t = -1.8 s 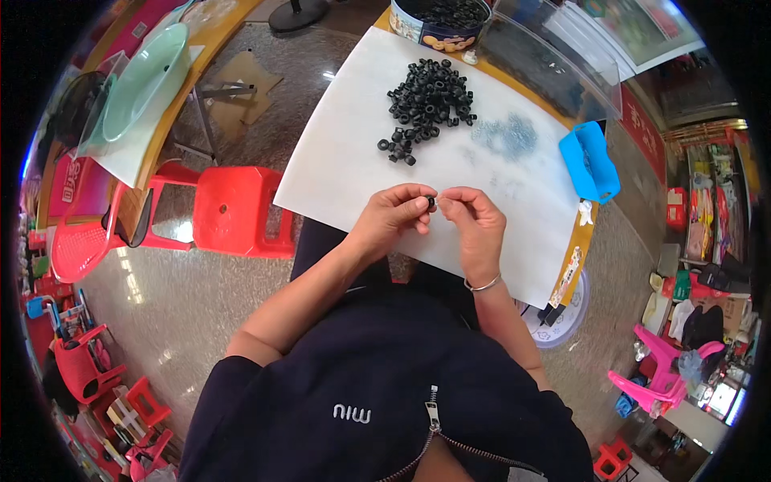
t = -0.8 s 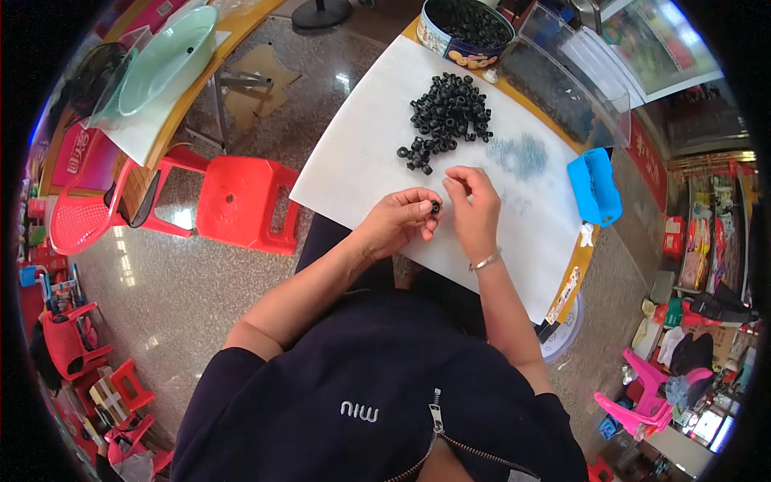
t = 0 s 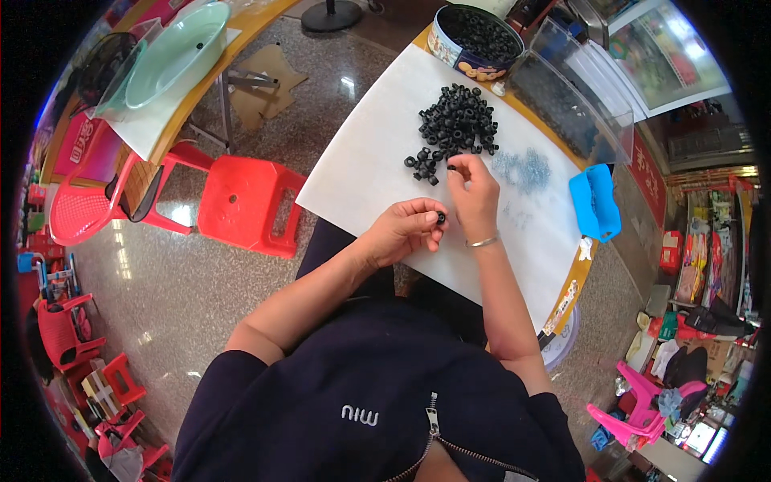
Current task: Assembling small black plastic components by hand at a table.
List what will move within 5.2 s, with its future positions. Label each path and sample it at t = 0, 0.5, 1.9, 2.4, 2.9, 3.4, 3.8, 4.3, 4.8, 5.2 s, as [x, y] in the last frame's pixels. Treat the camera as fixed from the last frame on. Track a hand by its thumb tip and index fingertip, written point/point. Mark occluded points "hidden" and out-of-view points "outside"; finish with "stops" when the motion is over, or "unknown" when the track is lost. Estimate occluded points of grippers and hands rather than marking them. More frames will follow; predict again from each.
black plastic ring cap: [440, 218] [439, 214] [443, 221] hidden hidden hidden hidden hidden [463, 227] [461, 227]
small black plastic insert: [452, 167] [455, 209] [448, 221] hidden hidden hidden hidden hidden hidden [467, 229]
left hand: [433, 214]/[444, 213] [432, 209]/[443, 208] [437, 215]/[447, 215] [444, 223]/[454, 219] [448, 227]/[457, 221] [452, 223]/[459, 223] [446, 217]/[457, 220] [466, 233]/[472, 249] [458, 219]/[469, 224] [458, 221]/[470, 225]
right hand: [453, 173]/[452, 165] [460, 212]/[457, 205] [460, 227]/[455, 213] [456, 229]/[453, 217] [457, 231]/[455, 220] [459, 232]/[456, 221] [463, 226]/[462, 215] [472, 227]/[455, 225] [468, 235]/[466, 217] [468, 235]/[470, 221]

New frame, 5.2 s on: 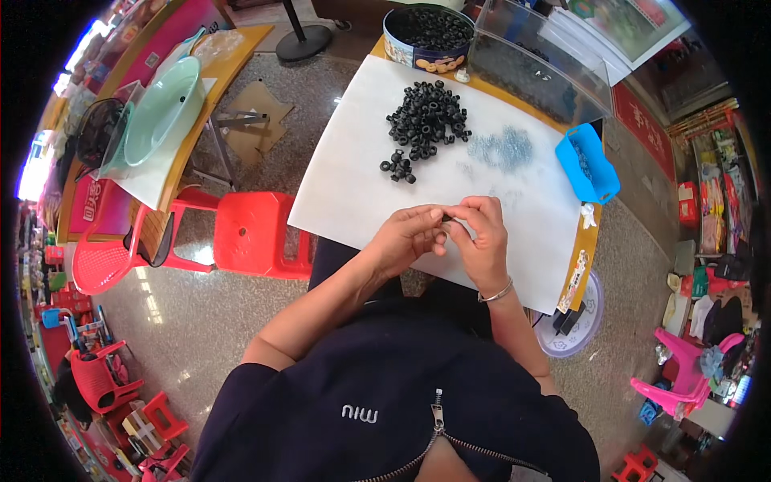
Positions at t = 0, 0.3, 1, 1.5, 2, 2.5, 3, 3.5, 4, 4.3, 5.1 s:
left hand: [439, 212]/[454, 214] [439, 213]/[450, 211] [436, 214]/[448, 210] [437, 215]/[445, 213] [437, 215]/[444, 211] [442, 217]/[447, 222] [451, 222]/[460, 230] [451, 228]/[460, 231] [453, 226]/[464, 227] [429, 192]/[447, 219] [419, 205]/[427, 213]
right hand: [453, 224]/[450, 210] [455, 224]/[454, 209] [461, 223]/[462, 213] [453, 226]/[457, 216] [450, 223]/[454, 219] [447, 230]/[452, 233] [448, 208]/[437, 209] [464, 205]/[441, 215] [457, 201]/[438, 217] [449, 217]/[442, 200] [547, 75]/[544, 68]

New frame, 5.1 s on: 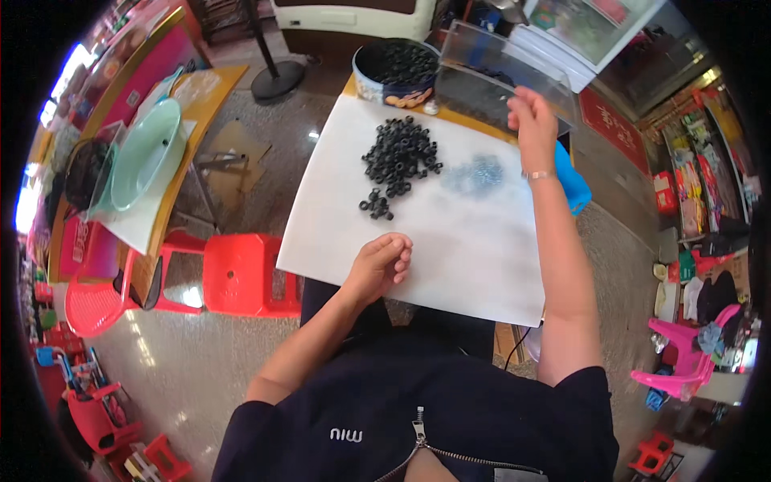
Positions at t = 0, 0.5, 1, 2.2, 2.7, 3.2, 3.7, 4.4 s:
black plastic ring cap: hidden hidden [413, 198] [402, 246] [399, 246] [404, 246] stops
right hand: [513, 100]/[510, 93] [411, 195]/[411, 188] [416, 206]/[417, 193] [471, 250]/[472, 246] [491, 230]/[495, 228] [439, 253]/[441, 249] [423, 255]/[423, 249] [417, 202]/[417, 196]

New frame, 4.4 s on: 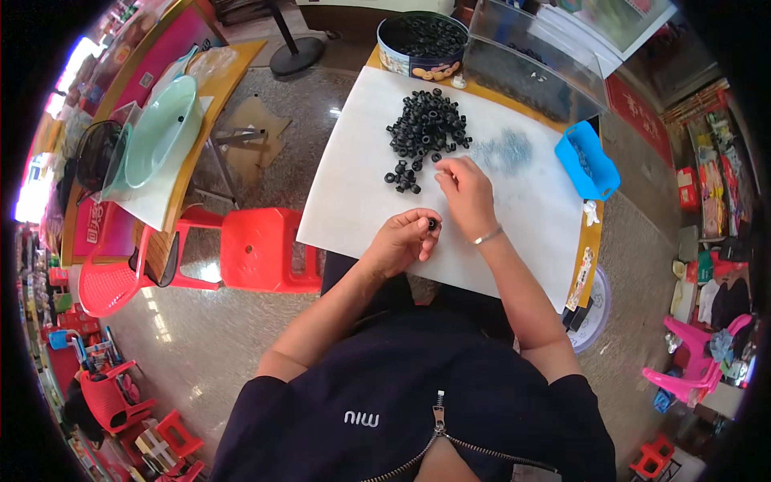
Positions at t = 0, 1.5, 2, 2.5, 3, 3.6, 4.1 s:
small black plastic insert: hidden [430, 202] [434, 203] [438, 204] [440, 220] [448, 215] [445, 216]
right hand: [442, 177]/[443, 170] [455, 200]/[451, 196] [425, 206]/[428, 200] [442, 209]/[439, 198] [443, 218]/[438, 211] [450, 220]/[450, 208] [452, 222]/[449, 210]

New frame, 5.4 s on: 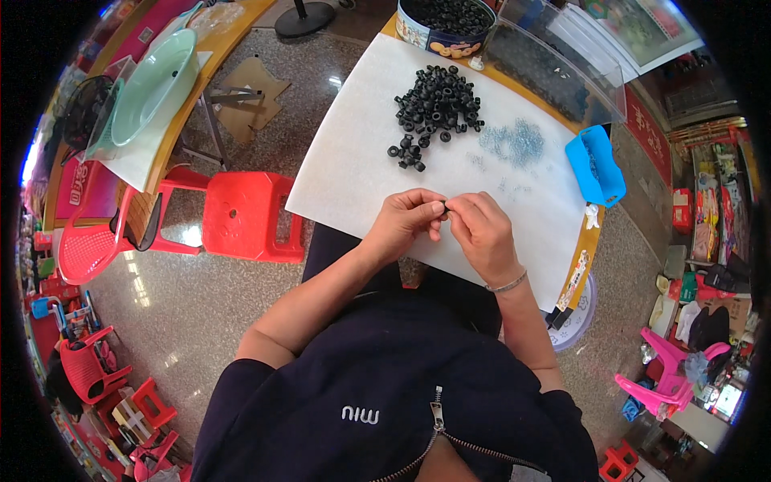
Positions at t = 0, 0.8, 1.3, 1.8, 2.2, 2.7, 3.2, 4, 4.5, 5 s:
black plastic ring cap: hidden hidden hidden hidden hidden hidden [420, 167] [440, 200] [434, 202] [432, 203]
left hand: [437, 202]/[444, 205] [446, 211]/[454, 209] [452, 219]/[459, 219] [439, 207]/[447, 213] [428, 194]/[446, 207] [429, 190]/[448, 198] [425, 196]/[438, 208] [432, 197]/[443, 191] stops
right hand: [458, 215]/[454, 203] [458, 221]/[453, 208] [458, 228]/[456, 217] [437, 199]/[430, 192] [445, 211]/[444, 197] [606, 71]/[611, 66] [425, 176]/[434, 164] [450, 206]/[453, 193] [451, 216]/[453, 209] [515, 206]/[520, 203]

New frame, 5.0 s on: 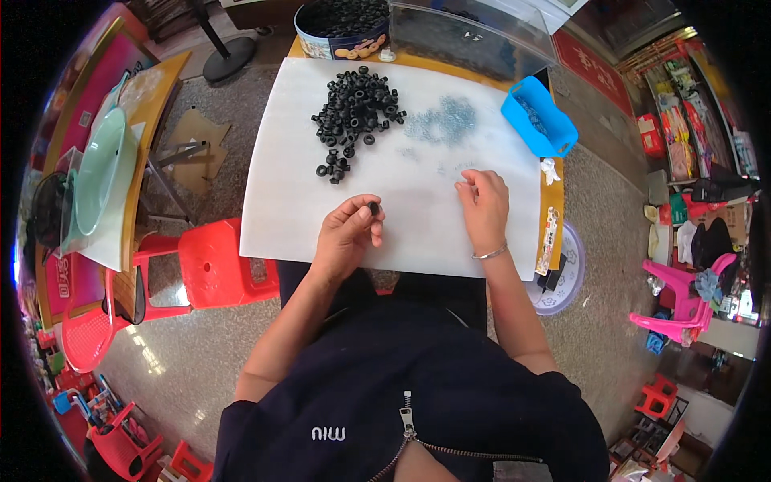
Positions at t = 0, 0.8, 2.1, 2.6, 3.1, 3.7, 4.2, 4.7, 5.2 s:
small black plastic insert: hidden hidden hidden [368, 168] [373, 169] [383, 198] [387, 201] [382, 204] [382, 205]
right hand: [462, 185]/[466, 180] [395, 211]/[395, 206] [366, 174]/[365, 165] [373, 173]/[376, 167] [379, 169]/[378, 162] [390, 201]/[386, 192] stops

